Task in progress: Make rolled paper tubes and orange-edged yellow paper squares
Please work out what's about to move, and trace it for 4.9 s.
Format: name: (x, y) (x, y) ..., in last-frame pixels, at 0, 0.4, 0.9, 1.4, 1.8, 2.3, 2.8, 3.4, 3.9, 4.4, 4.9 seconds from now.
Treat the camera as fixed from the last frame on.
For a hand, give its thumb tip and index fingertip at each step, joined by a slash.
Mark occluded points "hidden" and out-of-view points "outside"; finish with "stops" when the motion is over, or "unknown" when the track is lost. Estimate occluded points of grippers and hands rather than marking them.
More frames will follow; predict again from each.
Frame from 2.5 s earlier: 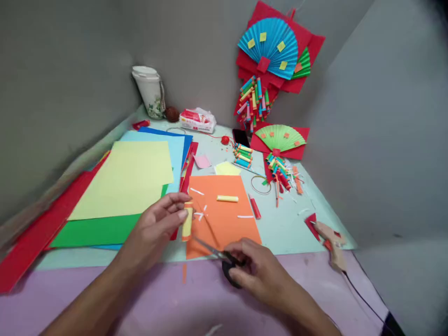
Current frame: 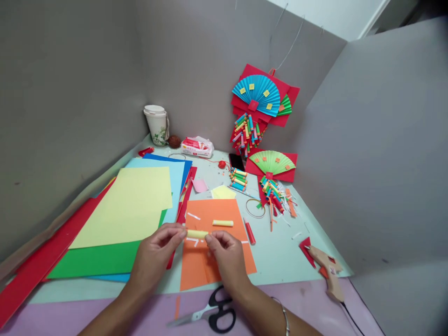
yellow paper tube with orange ends: (197, 234) (196, 236) (198, 235) (201, 233) (198, 235) (202, 236) (208, 229) stops
left hand: (187, 231)/(187, 236) (187, 232)/(187, 240) (188, 231)/(187, 240) (190, 229)/(191, 233) (188, 231)/(189, 236) (190, 235)/(191, 239) (197, 230)/(198, 231) (199, 231)/(200, 231) (199, 233)/(199, 235) (198, 231)/(197, 233) (196, 236)/(198, 238)
right hand: (207, 235)/(209, 243) (204, 237)/(208, 245) (208, 236)/(209, 245) (214, 231)/(211, 244) (212, 234)/(211, 245) (212, 235)/(213, 244) (220, 230)/(218, 240) (222, 229)/(220, 239) (220, 232)/(218, 238) (220, 232)/(218, 239) (224, 233)/(220, 240)

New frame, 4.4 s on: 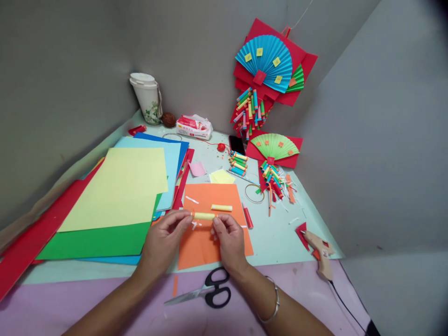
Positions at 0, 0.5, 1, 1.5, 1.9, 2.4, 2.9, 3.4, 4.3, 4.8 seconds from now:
yellow paper tube with orange ends: (204, 217) (206, 218) (209, 221) (205, 216) (206, 217) (202, 218) (202, 219) (202, 217) (189, 198) (197, 208)
left hand: (193, 217)/(193, 218) (192, 222)/(194, 224) (194, 228)/(200, 229) (190, 220)/(190, 221) (194, 219)/(194, 221) (190, 218)/(190, 222) (190, 218)/(191, 224) (191, 216)/(191, 223) (171, 203)/(179, 204) (188, 211)/(188, 213)
right hand: (217, 218)/(214, 224) (221, 219)/(216, 225) (221, 218)/(218, 227) (218, 221)/(215, 221) (217, 218)/(216, 224) (215, 220)/(213, 227) (216, 219)/(213, 228) (216, 218)/(213, 224) (193, 245)/(196, 227) (211, 211)/(213, 212)

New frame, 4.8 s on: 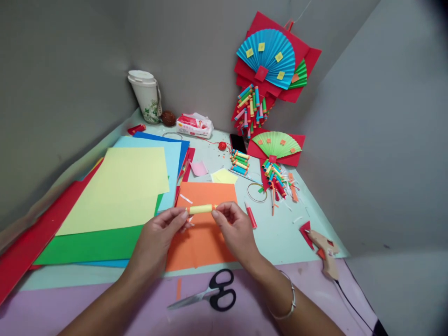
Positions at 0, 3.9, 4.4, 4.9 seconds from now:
plain yellow paper tube: hidden (215, 206) (217, 206) (220, 221)
right hand: (214, 211)/(217, 212) (221, 210)/(220, 204) (223, 212)/(222, 208) (228, 229)/(227, 226)

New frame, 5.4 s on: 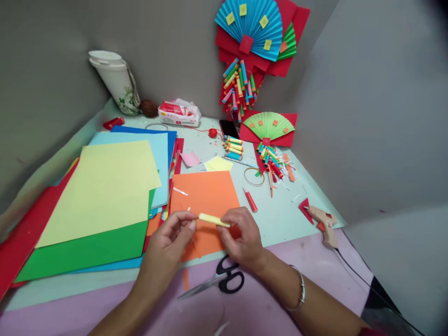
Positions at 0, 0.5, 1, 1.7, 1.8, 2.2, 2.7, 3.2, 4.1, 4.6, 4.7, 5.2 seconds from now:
plain yellow paper tube: (214, 220) (213, 223) (212, 222) (199, 223) (197, 222) (197, 223) (198, 225) (198, 225) (199, 226) (199, 226) (199, 226) (202, 228)
left hand: (196, 222)/(194, 221) (201, 223)/(198, 223) (200, 225)/(199, 225) (195, 228)/(198, 231) (194, 227)/(197, 230) (194, 227)/(198, 230) (195, 229)/(198, 233) stops
right hand: (224, 226)/(223, 224) (225, 229)/(222, 226) (221, 230)/(218, 224) (205, 227)/(200, 232) (203, 226)/(198, 232) (202, 227)/(198, 233) (202, 227)/(200, 234) (202, 226)/(201, 232) (203, 226)/(202, 231) (205, 226)/(201, 231) (206, 226)/(201, 232) (209, 225)/(204, 231)

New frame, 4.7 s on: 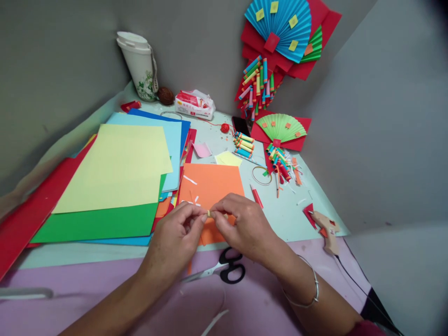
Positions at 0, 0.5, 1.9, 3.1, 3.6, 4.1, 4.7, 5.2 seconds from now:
black-handled scissors: (216, 269) (216, 269) (216, 269) (216, 269) (216, 269) (216, 269) (216, 269) (223, 259)
plain yellow paper tube: (209, 213) (212, 215) (205, 215) (187, 210) (186, 211) (190, 201) stops
white tape backing strip: hidden hidden hidden (203, 200) (205, 200) (223, 206) (243, 212) (243, 212)
left hand: (206, 215)/(208, 220) (206, 216)/(207, 220) (217, 218)/(202, 206) (195, 198)/(199, 208) (191, 198)/(195, 215) (200, 201)/(198, 202) (199, 200)/(198, 197) (196, 198)/(198, 190)
right hand: (216, 213)/(211, 218) (219, 213)/(214, 218) (210, 204)/(211, 205) (217, 209)/(212, 208) (219, 208)/(214, 207) (227, 222)/(224, 217) (240, 275)/(219, 272) (244, 279)/(223, 252)

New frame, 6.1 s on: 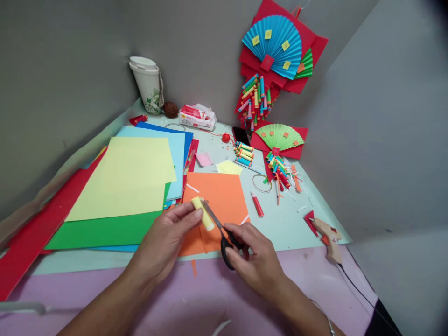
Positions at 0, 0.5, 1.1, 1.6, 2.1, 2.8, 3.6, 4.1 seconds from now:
black-handled scissors: (222, 231) (221, 231) (220, 229) (227, 223) (216, 278) stops
thin orange paper strip: hidden hidden hidden hidden hidden (280, 185) (221, 206) (215, 212)
left hand: (205, 210)/(208, 202) (210, 213)/(212, 206) (213, 218)/(214, 207) (209, 213)/(211, 207) (208, 207)/(201, 200) (210, 213)/(207, 208) (204, 207)/(210, 210) (210, 218)/(212, 226)
right hand: (229, 251)/(221, 229) (228, 251)/(221, 227) (228, 249)/(220, 228) (234, 245)/(227, 223) (234, 286)/(230, 294) (279, 179)/(277, 180) (224, 212)/(227, 215) (216, 218)/(222, 224)

